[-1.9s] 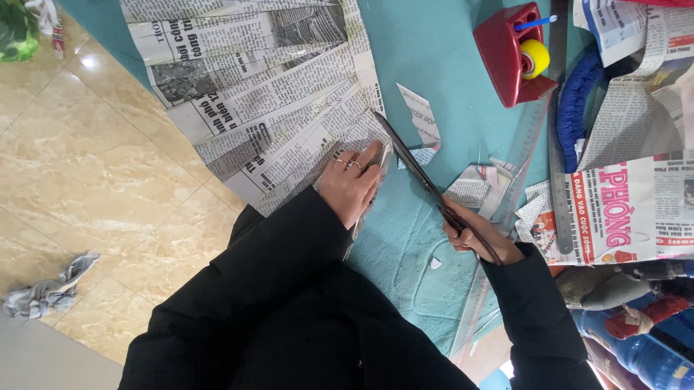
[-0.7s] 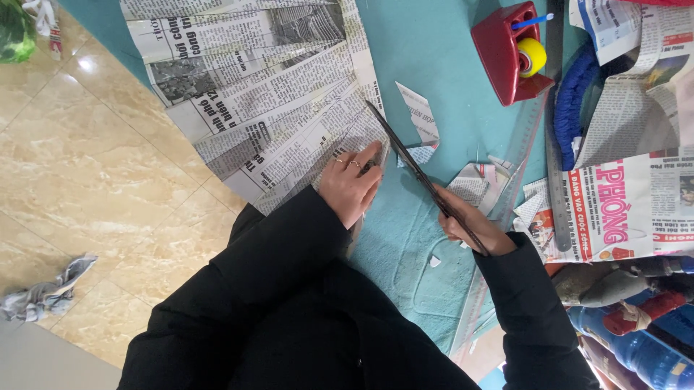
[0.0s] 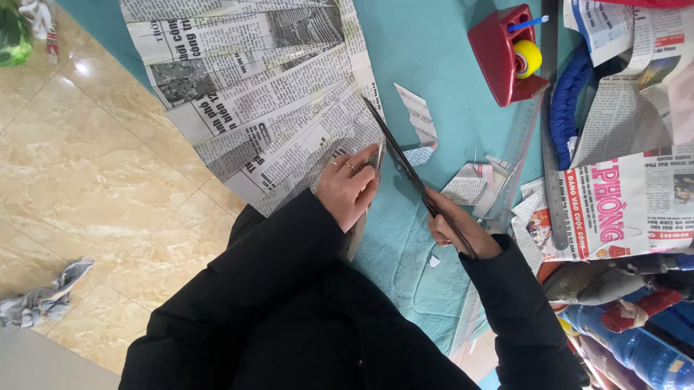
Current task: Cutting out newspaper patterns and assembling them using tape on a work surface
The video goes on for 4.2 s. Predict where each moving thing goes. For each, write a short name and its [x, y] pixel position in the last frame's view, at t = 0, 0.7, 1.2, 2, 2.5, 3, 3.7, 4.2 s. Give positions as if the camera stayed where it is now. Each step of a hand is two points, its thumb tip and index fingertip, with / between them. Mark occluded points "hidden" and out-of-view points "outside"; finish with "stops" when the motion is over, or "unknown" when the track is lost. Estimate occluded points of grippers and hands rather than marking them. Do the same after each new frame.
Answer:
large metal tailor scissors: [415, 179] [403, 172] [402, 174] [398, 175] [399, 181] [394, 180] stops
long pleated newspaper pattern: [264, 76] [263, 77] [264, 79] [263, 81] [255, 49] stops
left hand: [375, 172]/[368, 182] [374, 175]/[366, 186] [374, 174]/[366, 186] [389, 184]/[379, 174] [334, 109]/[327, 52] [335, 112]/[326, 51] [336, 112]/[325, 51] [357, 124]/[345, 57]
right hand: [434, 214]/[413, 183] [420, 209]/[397, 186] [416, 206]/[397, 190] [409, 200]/[389, 179] [408, 200]/[395, 174] [394, 194]/[381, 161] [388, 185]/[381, 154] [385, 188]/[378, 158]

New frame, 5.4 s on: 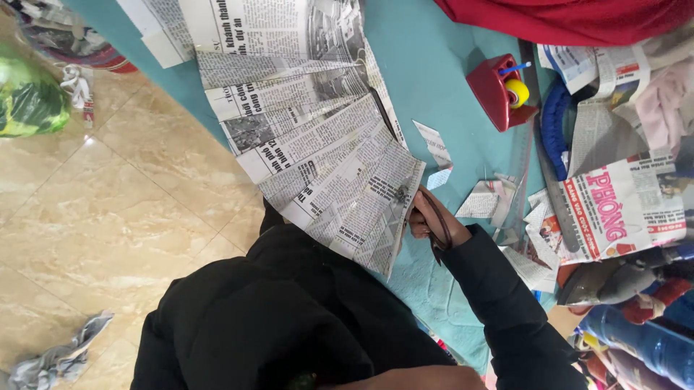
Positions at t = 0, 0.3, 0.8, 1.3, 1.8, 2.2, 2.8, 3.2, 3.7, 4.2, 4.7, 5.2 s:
large metal tailor scissors: [421, 191] [425, 188] [421, 189] [405, 181] [397, 170] [392, 168] [389, 162] [383, 154] [382, 145] [384, 151] [385, 145] [381, 143]
long pleated newspaper pattern: [298, 97] [298, 97] [292, 98] [294, 93] [291, 89] [289, 86] [288, 82] [288, 78] [284, 69] stops
left hand: [422, 226]/[419, 184] [438, 219]/[423, 166] [421, 197]/[392, 168] [384, 199]/[377, 192] [328, 176]/[339, 159] [308, 175]/[320, 147] [281, 171]/[295, 144] [277, 169]/[290, 143] [278, 157]/[281, 150] [284, 160]/[283, 157] [285, 155]/[283, 155] [281, 153]/[279, 152]
right hand: [412, 184]/[422, 207] [416, 176]/[432, 202] [418, 187]/[429, 207] [410, 193]/[393, 184] [407, 186]/[390, 176] [401, 188]/[388, 175] [398, 183]/[383, 174] [391, 172]/[378, 163] [398, 150]/[371, 183] [391, 166]/[373, 166] [395, 160]/[376, 158] [389, 162]/[372, 160]

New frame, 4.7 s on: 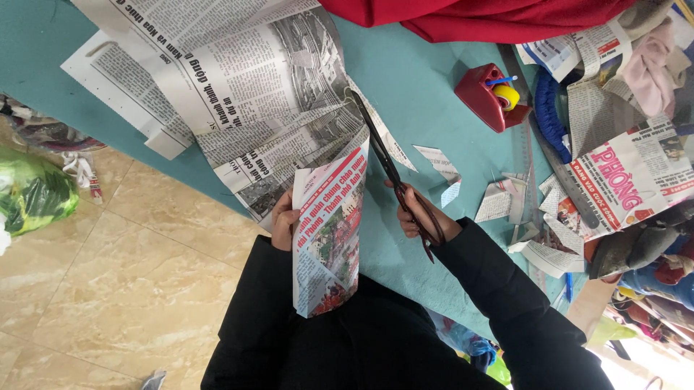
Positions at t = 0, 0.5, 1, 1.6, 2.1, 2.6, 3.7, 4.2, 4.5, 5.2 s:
large metal tailor scissors: [391, 173] [388, 172] [387, 173] [382, 170] [382, 168] [380, 160] [394, 156] [457, 194] [478, 173] [538, 164]
long pleated newspaper pattern: [284, 128] [281, 129] [281, 128] [282, 129] [284, 130] [286, 128] [281, 129] [304, 150] [319, 146] [356, 156]
left hand: [302, 211]/[300, 209] [299, 211]/[296, 208] [297, 211]/[296, 208] [299, 213]/[298, 209] [301, 212]/[299, 211] [302, 213]/[301, 209] [292, 198]/[309, 201] [273, 228]/[242, 224] [296, 237]/[284, 226] [199, 174]/[187, 152]
right hand: [405, 188]/[385, 186] [400, 190]/[382, 189] [398, 192]/[381, 192] [391, 183]/[372, 182] [392, 182]/[373, 189] [394, 158]/[388, 200] [408, 161]/[381, 185] [425, 234]/[437, 215] [464, 212]/[482, 192] [492, 194]/[561, 163]

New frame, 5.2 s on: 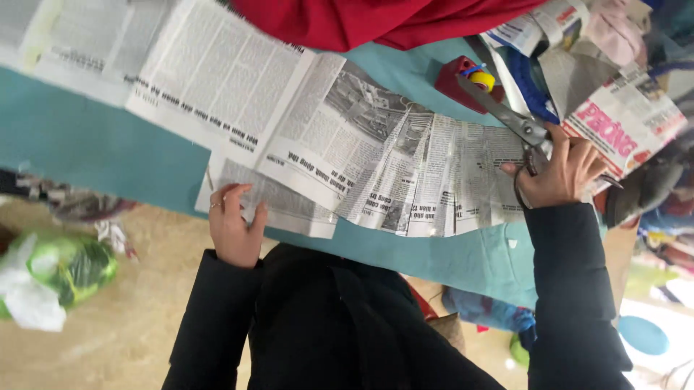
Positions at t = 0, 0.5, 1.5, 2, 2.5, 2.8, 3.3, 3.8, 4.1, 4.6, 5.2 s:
large metal tailor scissors: [531, 132] [505, 154] [524, 154] [531, 139] [541, 141] [605, 133] [559, 211] [408, 265] [339, 299] [322, 323] [386, 278]
long pleated newspaper pattern: [374, 163] [379, 150] [381, 150] [380, 149] [382, 151] [388, 148] [372, 160] [372, 160] [365, 154] [360, 158] [367, 159]
loose newspaper sheet with colourful back: [271, 204] [271, 204] [271, 204] [271, 204] [271, 204] [271, 204] [271, 204] [271, 204] [271, 204] [271, 204] [251, 197]
left hand: [261, 204]/[250, 188] [373, 178]/[378, 160] [522, 153]/[519, 153] [520, 142]/[516, 144] [521, 149]/[515, 150] [530, 161]/[535, 109] [295, 190]/[317, 161] [317, 167]/[321, 166] [329, 170]/[329, 169] [292, 201]/[320, 190] [311, 239]/[307, 216]
right hand: [500, 165]/[551, 127] [468, 192]/[527, 154] [549, 192]/[518, 163] [558, 166]/[526, 147] [540, 181]/[509, 152] [599, 170]/[572, 153] [549, 241]/[524, 241] [397, 311]/[411, 266] [305, 351]/[350, 296] [292, 358]/[336, 312] [399, 313]/[382, 275]

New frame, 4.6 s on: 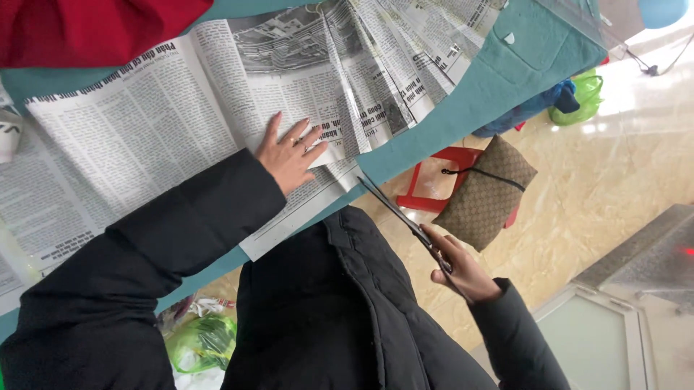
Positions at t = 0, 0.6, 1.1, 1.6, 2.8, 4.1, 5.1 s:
large metal tailor scissors: [423, 238] [444, 166] [439, 144] [425, 139] [427, 142] [404, 202] [374, 209]
loose newspaper sheet with colourful back: [304, 206] [288, 203] [287, 205] [289, 210] [288, 214] [269, 214] [259, 213]
left hand: [313, 174]/[325, 144] [355, 189]/[337, 175] [370, 165]/[334, 161] [374, 163]/[347, 173] [360, 176]/[344, 170] [339, 170]/[330, 160] [338, 171]/[320, 149]
right hand: [426, 279]/[423, 222] [481, 183]/[436, 165] [478, 148]/[436, 139] [463, 143]/[417, 133] [458, 145]/[420, 136] [414, 248]/[413, 199] [360, 235]/[375, 194]

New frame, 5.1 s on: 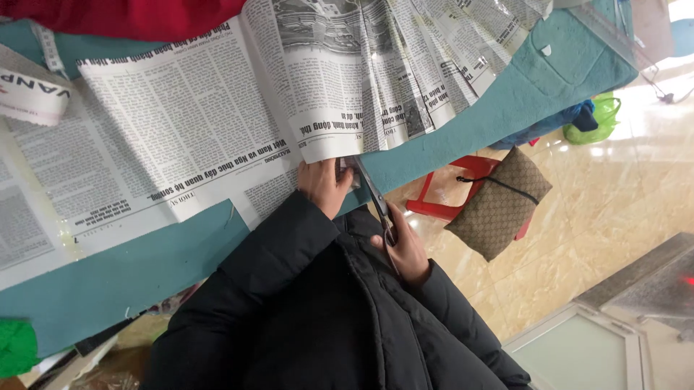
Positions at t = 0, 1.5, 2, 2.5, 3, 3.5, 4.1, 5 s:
large metal tailor scissors: [382, 211] [360, 169] [358, 157] [354, 131] [380, 145] [466, 155] [554, 40] [568, 20]
long pleated newspaper pattern: [363, 74] [363, 74] [363, 74] [349, 48] [351, 56] [394, 49] stops
loose newspaper sheet with colourful back: [271, 195] [264, 197] [266, 200] [279, 190] [278, 193] [282, 203] [273, 209] [434, 160]
left hand: [351, 168]/[336, 143] [352, 182]/[338, 159] [355, 186]/[340, 154] [362, 197]/[340, 148] [349, 192]/[340, 159] [337, 192]/[327, 179] [302, 207]/[297, 203] [441, 51]/[443, 44]
right hand: [365, 235]/[384, 196] [351, 156]/[357, 167] [346, 136]/[350, 157] [335, 97]/[336, 129] [354, 154]/[350, 146] [490, 186]/[490, 160] [550, 68]/[568, 45] [491, 106]/[474, 12]

